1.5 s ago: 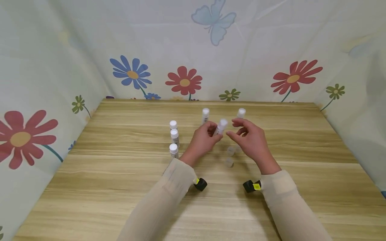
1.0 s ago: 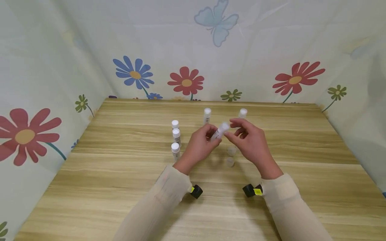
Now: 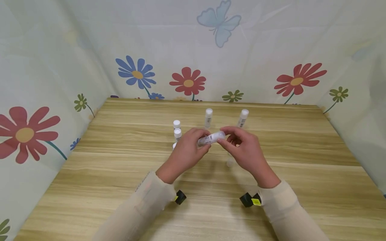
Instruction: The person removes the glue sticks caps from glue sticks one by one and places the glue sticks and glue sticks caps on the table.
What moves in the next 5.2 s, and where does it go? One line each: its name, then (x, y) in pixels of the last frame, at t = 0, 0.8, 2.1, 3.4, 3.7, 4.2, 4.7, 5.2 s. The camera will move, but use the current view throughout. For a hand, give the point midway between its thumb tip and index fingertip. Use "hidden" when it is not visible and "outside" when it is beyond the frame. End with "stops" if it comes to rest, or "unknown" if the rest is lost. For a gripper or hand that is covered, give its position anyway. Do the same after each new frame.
white glue stick: (209, 139) (207, 140) (165, 130) (170, 135) (170, 134) (168, 138) stops
clear glue stick cap: (220, 135) (223, 136) (247, 150) (245, 157) stops
left hand: (213, 140) (209, 142) (169, 131) (175, 137) (174, 133) (186, 119) (199, 116) (205, 115)
right hand: (222, 135) (224, 137) (248, 150) (244, 155) (245, 153) (237, 141) (230, 131) (228, 128)

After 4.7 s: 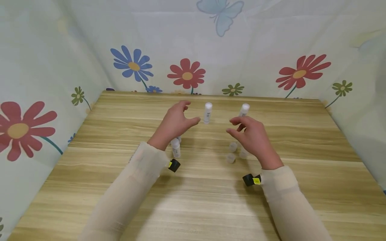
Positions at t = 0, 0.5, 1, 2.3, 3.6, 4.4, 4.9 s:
white glue stick: (207, 113) (207, 113) (207, 113) (207, 116) (208, 114) (204, 134) (204, 141)
clear glue stick cap: (209, 106) (209, 106) (209, 106) (208, 108) (214, 108) (216, 131) (215, 138)
left hand: (198, 111) (205, 110) (207, 112) (208, 116) (212, 116) (212, 135) (211, 142)
right hand: (231, 126) (228, 123) (226, 120) (226, 120) (223, 116) (218, 131) (218, 139)

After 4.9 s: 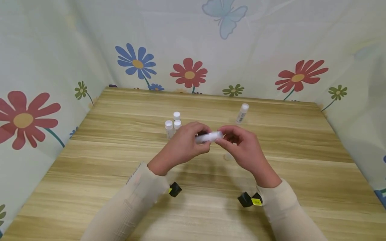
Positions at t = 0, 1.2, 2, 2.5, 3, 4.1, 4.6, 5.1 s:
white glue stick: (207, 138) (202, 144) (201, 151) stops
clear glue stick cap: (218, 135) (241, 153) (242, 162) (242, 163) (247, 164) stops
left hand: (213, 139) (207, 144) (204, 149) (203, 149) (207, 144) (243, 121) (247, 119) (243, 117)
right hand: (220, 136) (239, 152) (238, 162) (238, 162) (240, 160) (254, 125) (253, 120) (252, 115)

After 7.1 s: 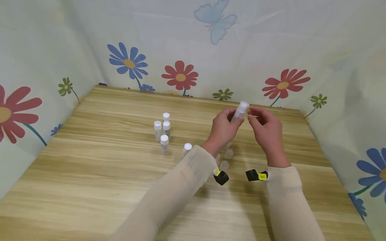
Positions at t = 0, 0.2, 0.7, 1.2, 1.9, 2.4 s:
white glue stick: (239, 113) (241, 115) (232, 126) (216, 136) (205, 144) (187, 144)
clear glue stick cap: (244, 106) (247, 108) (242, 120) (228, 132) (217, 141) (228, 146)
left hand: (243, 115) (244, 117) (236, 128) (220, 138) (208, 146) (192, 147)
right hand: (250, 111) (251, 111) (246, 118) (230, 133) (219, 142) (230, 148)

